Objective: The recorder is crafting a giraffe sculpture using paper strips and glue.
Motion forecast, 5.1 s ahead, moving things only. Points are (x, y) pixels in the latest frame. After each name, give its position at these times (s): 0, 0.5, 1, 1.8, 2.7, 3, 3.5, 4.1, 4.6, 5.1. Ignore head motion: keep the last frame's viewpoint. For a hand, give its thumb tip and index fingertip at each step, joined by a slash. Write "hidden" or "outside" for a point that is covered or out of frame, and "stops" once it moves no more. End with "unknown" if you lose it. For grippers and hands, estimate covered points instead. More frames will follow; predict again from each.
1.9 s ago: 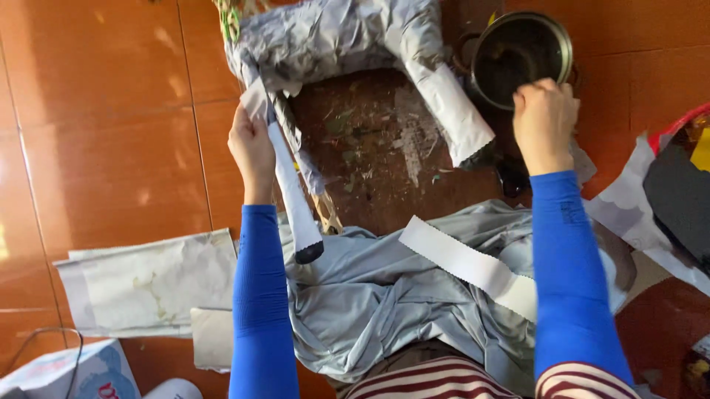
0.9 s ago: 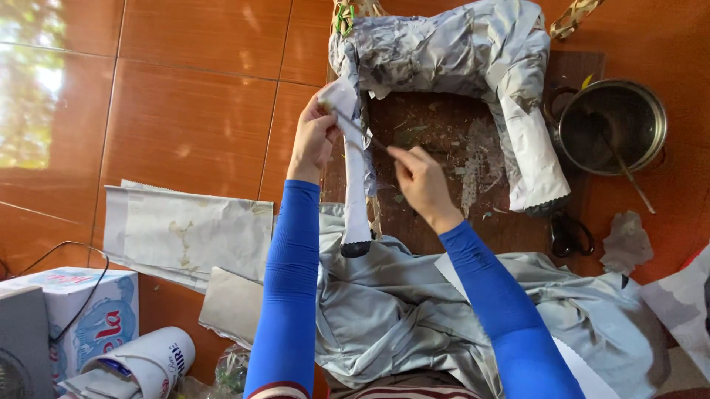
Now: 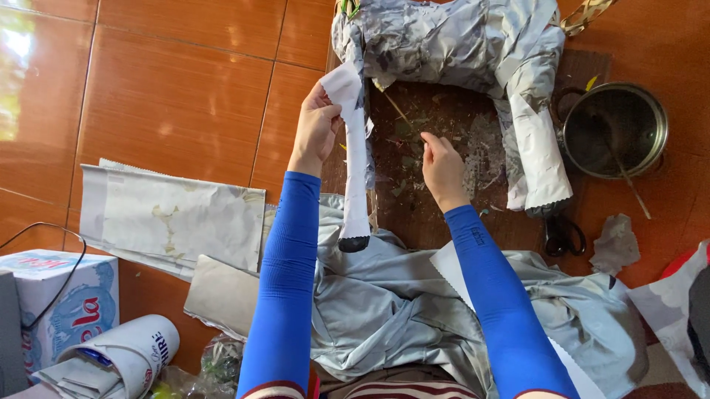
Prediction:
wooden glue swab stick: (403, 115) (410, 112) (413, 121) (390, 151) (371, 160) (370, 161) (628, 158) (595, 176) stops
white zigzag-edged paper strip: (354, 139) (352, 140) (353, 143) (349, 140) (347, 136) (346, 139) (347, 142) (349, 145) (353, 154) (361, 152)
left hand: (342, 107)/(342, 75) (341, 107)/(341, 74) (342, 107)/(343, 76) (343, 98)/(343, 73) (342, 97)/(342, 71) (340, 98)/(339, 73) (338, 74)/(359, 64) (310, 65)/(351, 58) (357, 109)/(341, 91) (333, 146)/(308, 131)
right hand: (426, 146)/(423, 135) (434, 141)/(432, 130) (438, 144)/(436, 137) (418, 178)/(415, 168) (390, 189)/(388, 178) (387, 183)/(385, 172) (632, 206)/(640, 192) (361, 97)/(360, 109) (380, 92)/(389, 82) (351, 74)/(348, 76)

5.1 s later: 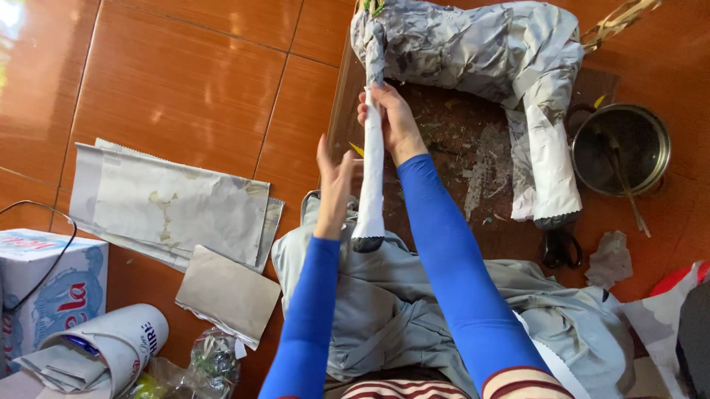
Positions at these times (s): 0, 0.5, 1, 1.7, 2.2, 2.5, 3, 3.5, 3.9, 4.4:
paper-covered giraffe sculpture: (460, 53) (468, 66) (524, 74) (393, 118) (380, 111) stops
white zigzag-edged paper strip: (373, 161) (382, 125) (470, 129) (431, 207) (431, 207) (431, 207) (431, 207) (431, 207) (431, 207) hidden
black paper sheet: hidden (696, 374) (696, 374) (668, 356) (664, 342) (647, 335) (516, 259) (616, 290) (623, 336) (480, 297)
bunch of black paper sheets: hidden (702, 388) (702, 388) (686, 378) (682, 368) (670, 362) outside (589, 348) (664, 358) outside
left hand: (350, 154)/(324, 137) (374, 196)/(375, 174) (336, 256)/(394, 193) (376, 191)/(399, 198) (384, 237)/(397, 236) (496, 325)/(503, 301) (483, 253)/(493, 254) (517, 307)/(531, 291) (470, 299)/(479, 288) (450, 294)/(450, 274)
right hand: (374, 85)/(370, 86) (377, 186)/(373, 161) (544, 275)/(517, 232) (640, 359)/(634, 357) (636, 347)/(643, 355) (580, 340)/(591, 348) outside/(659, 396) (595, 342)/(591, 325) (649, 363)/(645, 342) (528, 317)/(529, 298)

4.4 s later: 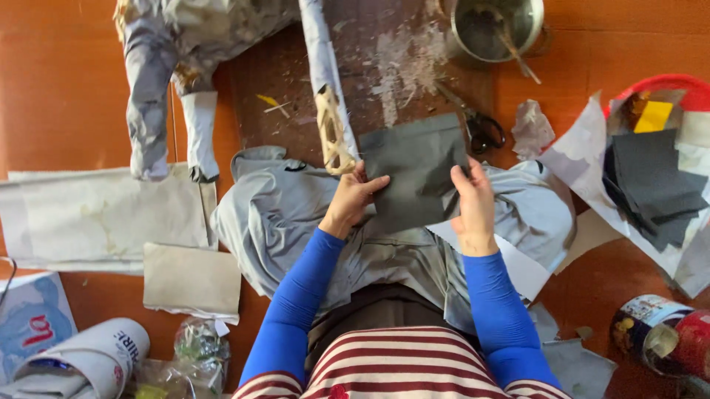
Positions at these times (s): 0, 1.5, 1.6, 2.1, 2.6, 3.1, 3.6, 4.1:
black paper sheet: (414, 172) (329, 152) (330, 154) (352, 153) (363, 155) (353, 146) (345, 174) (342, 150)
long white zigzag-edged paper strip: (505, 260) (505, 260) (505, 260) (505, 260) (505, 260) (505, 260) (469, 227) (439, 198)
left hand: (387, 179)/(386, 165) (347, 165)/(345, 156) (344, 159)/(345, 152) (354, 136)/(340, 118) (359, 147)/(338, 118) (348, 141)/(345, 128) (323, 145)/(351, 128) (357, 146)/(343, 122)
right hand: (455, 167)/(453, 151) (345, 149)/(353, 148) (346, 148)/(355, 146) (347, 134)/(363, 139) (378, 197)/(379, 198) (354, 135)/(365, 117) (303, 127)/(308, 73) (408, 184)/(431, 179)

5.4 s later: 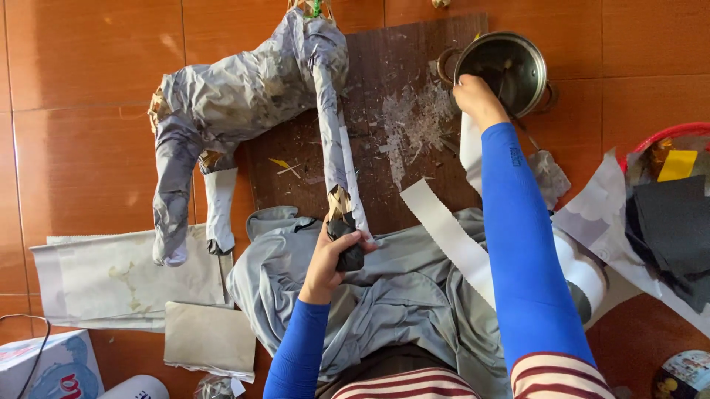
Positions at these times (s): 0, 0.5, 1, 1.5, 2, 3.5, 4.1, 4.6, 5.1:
black paper sheet: (345, 242) (338, 240) (344, 263) (350, 287) stops
long white zigzag-edged paper strip: (475, 155) (436, 257) (373, 297) (398, 289) (396, 287) (356, 269) (370, 195) (358, 231) (331, 218)
left hand: (355, 234)/(347, 209) (337, 210)/(336, 198) (284, 262)/(315, 257) (316, 259)/(326, 259) (328, 255)/(328, 250) (325, 262)/(274, 249) (378, 245)/(373, 219) (360, 247)/(340, 224) (365, 246)/(338, 219)
right hand: (458, 84)/(459, 84) (391, 180)/(376, 161) (325, 283)/(300, 278) (381, 280)/(371, 299) (366, 259)/(362, 258) (332, 247)/(327, 230) (369, 235)/(372, 232) (368, 231)/(362, 232) (337, 225)/(329, 215)

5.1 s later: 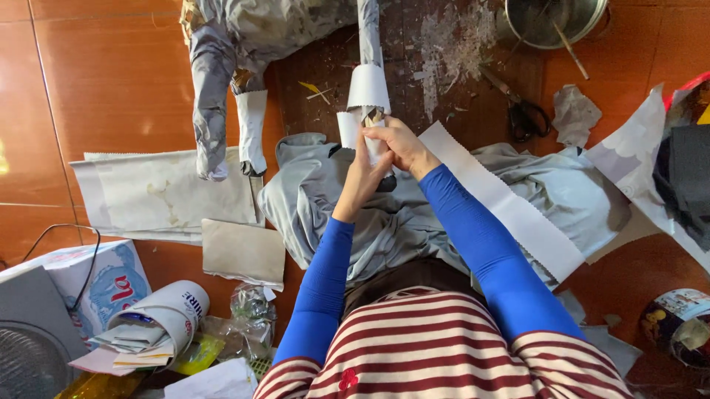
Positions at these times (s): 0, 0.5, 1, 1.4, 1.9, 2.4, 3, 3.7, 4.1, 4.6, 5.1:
long white zigzag-edged paper strip: (367, 94) (337, 90) (386, 89) (404, 102) (410, 98) (367, 118) (409, 75) (384, 86) (368, 101) (377, 53) (375, 75)
left hand: (390, 156)/(364, 128) (335, 108)/(287, 87) (407, 63)/(427, 17) (385, 124)/(373, 116) (385, 132)/(368, 119) (386, 152)/(338, 114) (370, 89)/(337, 56) (380, 110)/(363, 98) (390, 125)/(342, 77) (391, 46)/outside (379, 78)/(357, 56)
right hand: (364, 129)/(356, 121) (359, 130)/(358, 113) (361, 133)/(373, 109) (393, 110)/(385, 111) (391, 122)/(389, 114) (363, 118)/(363, 97) (387, 98)/(383, 107) (371, 88)/(372, 80) (364, 73)/(355, 74) (389, 62)/(381, 74) (401, 80)/(394, 91)

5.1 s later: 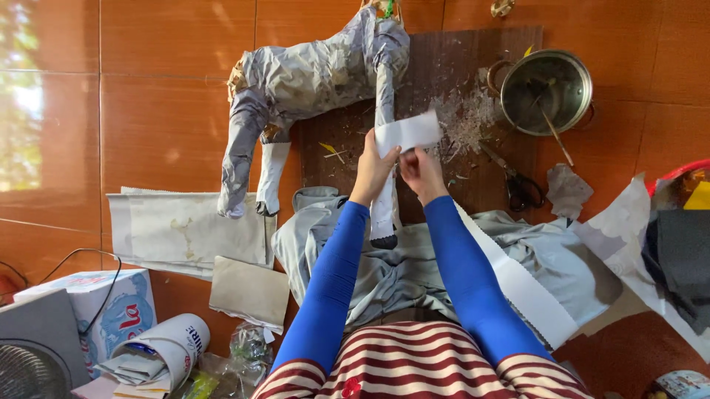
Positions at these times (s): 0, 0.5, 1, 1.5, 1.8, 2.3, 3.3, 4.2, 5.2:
paper-covered giraffe sculpture: (316, 78) (316, 78) (316, 78) (316, 78) (316, 78) (316, 78) (316, 78) (316, 78) (394, 94)
wooden glue swab stick: (530, 109) (530, 109) (530, 109) (530, 110) (482, 123) (393, 140) (549, 135) stops
black paper sheet: (384, 242) (384, 242) (384, 242) (384, 242) (384, 242) (384, 242) (384, 242) (384, 242) (499, 192)
long white zigzag-edged paper strip: (394, 142) (376, 152) (389, 163) (379, 180) (382, 167) (383, 176) (383, 164) (380, 179) (492, 142)
left hand: (398, 148)/(379, 128) (397, 150)/(377, 118) (383, 120)/(351, 86) (380, 117)/(381, 98) (370, 119)/(372, 98) (374, 138)/(370, 101) (352, 105)/(372, 91) (393, 149)/(358, 117) (281, 215)/(297, 210)
right hand: (417, 146)/(410, 155) (380, 116)/(369, 121) (405, 107)/(421, 90) (520, 148)/(525, 129) (482, 174)/(485, 156) (428, 173)/(423, 162) (392, 129)/(393, 134) (370, 111)/(371, 117) (516, 205)/(501, 186)

